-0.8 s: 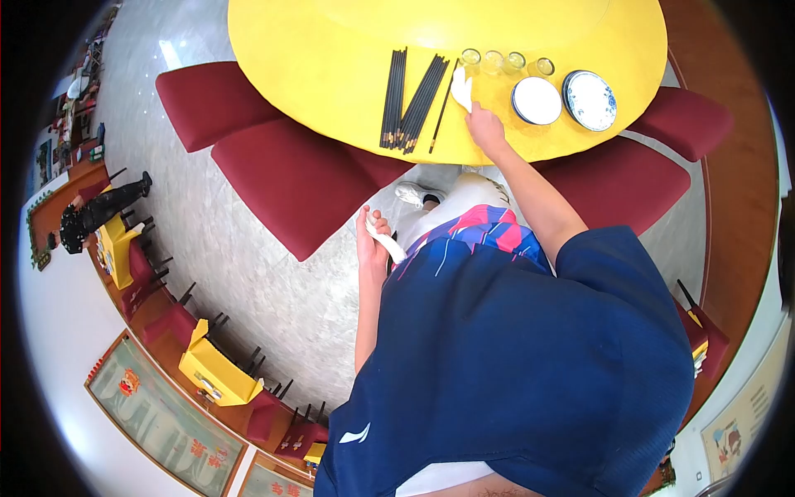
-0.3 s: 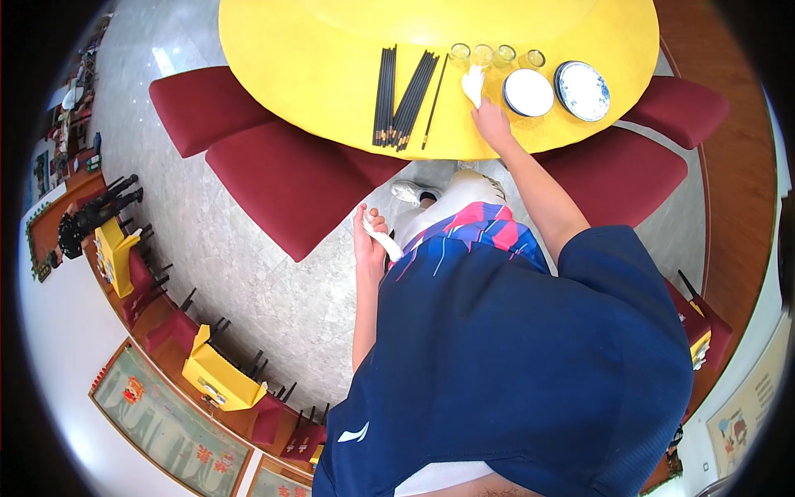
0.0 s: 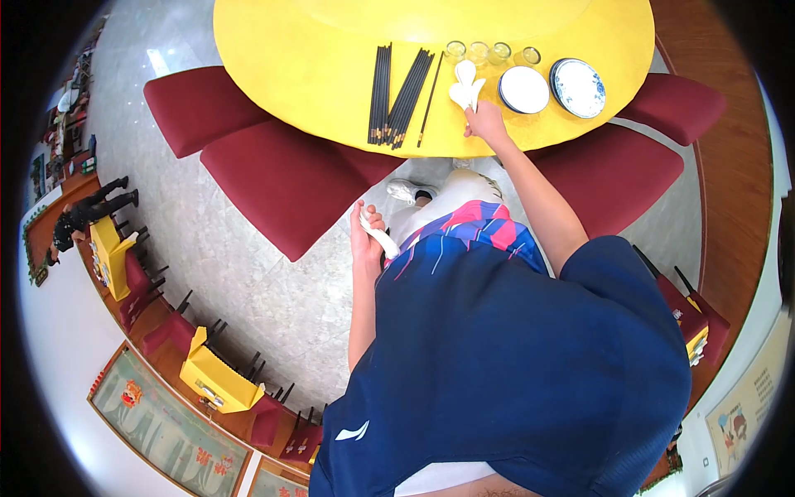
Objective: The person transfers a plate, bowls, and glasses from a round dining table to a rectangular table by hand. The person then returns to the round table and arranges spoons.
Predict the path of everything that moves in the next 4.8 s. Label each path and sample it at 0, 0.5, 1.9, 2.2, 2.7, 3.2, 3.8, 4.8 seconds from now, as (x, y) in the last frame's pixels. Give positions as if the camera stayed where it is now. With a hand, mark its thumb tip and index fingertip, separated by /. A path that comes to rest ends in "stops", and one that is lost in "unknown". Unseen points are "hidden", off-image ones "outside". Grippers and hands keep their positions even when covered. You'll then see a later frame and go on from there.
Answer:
right hand: (467, 109)/(471, 116) (477, 104)/(487, 106) (470, 106)/(470, 109) (471, 103)/(476, 108) (478, 102)/(472, 109) (485, 112)/(474, 114) (469, 119)/(469, 120) (472, 104)/(473, 106)

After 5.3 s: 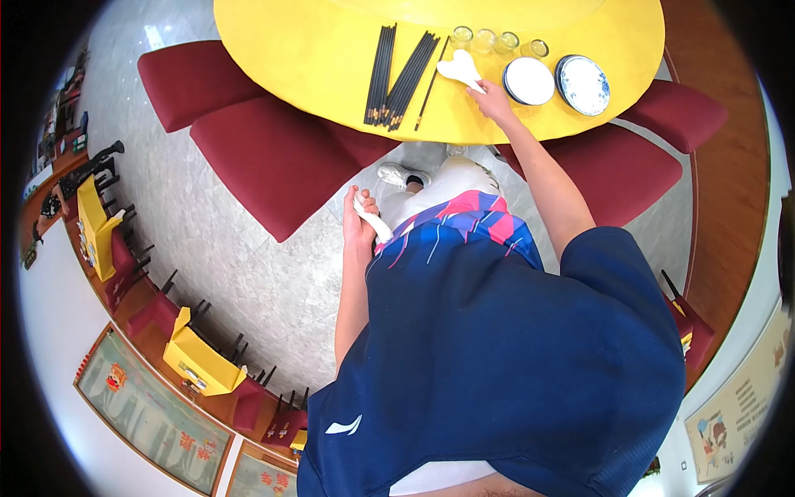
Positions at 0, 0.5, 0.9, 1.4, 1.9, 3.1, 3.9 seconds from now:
right hand: (467, 90)/(473, 88) (466, 82)/(468, 75) (470, 72)/(464, 63) (443, 84)/(431, 71) (444, 73)/(454, 60) (456, 65)/(456, 57) (445, 70)/(461, 54)

